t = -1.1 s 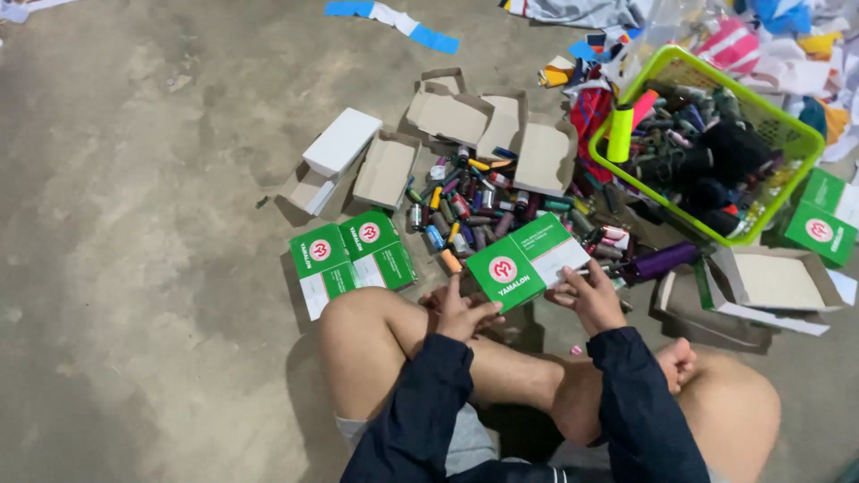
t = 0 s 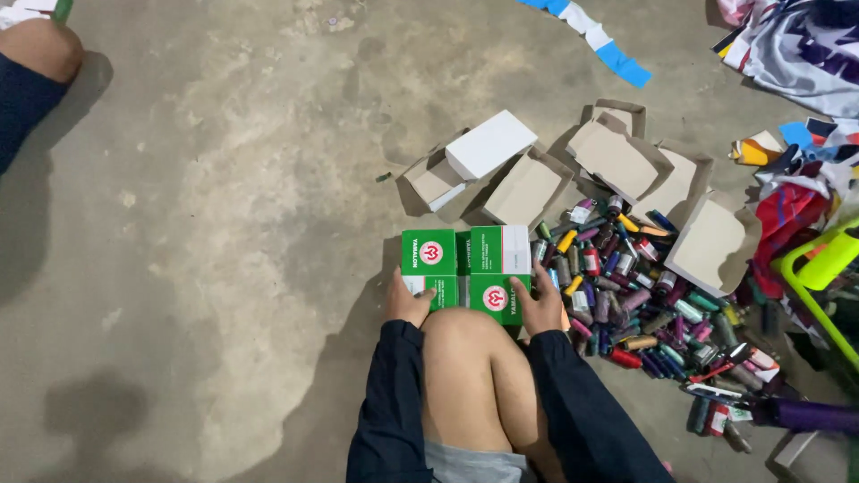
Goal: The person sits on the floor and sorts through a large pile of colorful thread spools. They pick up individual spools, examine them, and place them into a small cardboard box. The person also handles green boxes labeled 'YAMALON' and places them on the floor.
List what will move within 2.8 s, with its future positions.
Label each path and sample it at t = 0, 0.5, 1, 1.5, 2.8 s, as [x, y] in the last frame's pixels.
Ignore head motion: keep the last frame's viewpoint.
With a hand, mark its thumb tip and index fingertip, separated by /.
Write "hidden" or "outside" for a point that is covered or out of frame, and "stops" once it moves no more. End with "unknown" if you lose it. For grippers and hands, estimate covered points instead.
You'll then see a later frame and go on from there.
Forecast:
green YAMALON box: [499, 274] [479, 268] [474, 266] [474, 266] [511, 321]
green YAMALON box: [429, 270] [420, 269] [420, 264] [420, 268] [450, 327]
left hand: [434, 293]/[399, 267] [428, 287]/[387, 268] [434, 289]/[389, 263] [435, 293]/[385, 265] [644, 446]/[641, 420]
right hand: [514, 279]/[534, 259] [497, 290]/[512, 267] [490, 289]/[504, 279] [489, 295]/[501, 278] outside/[719, 475]

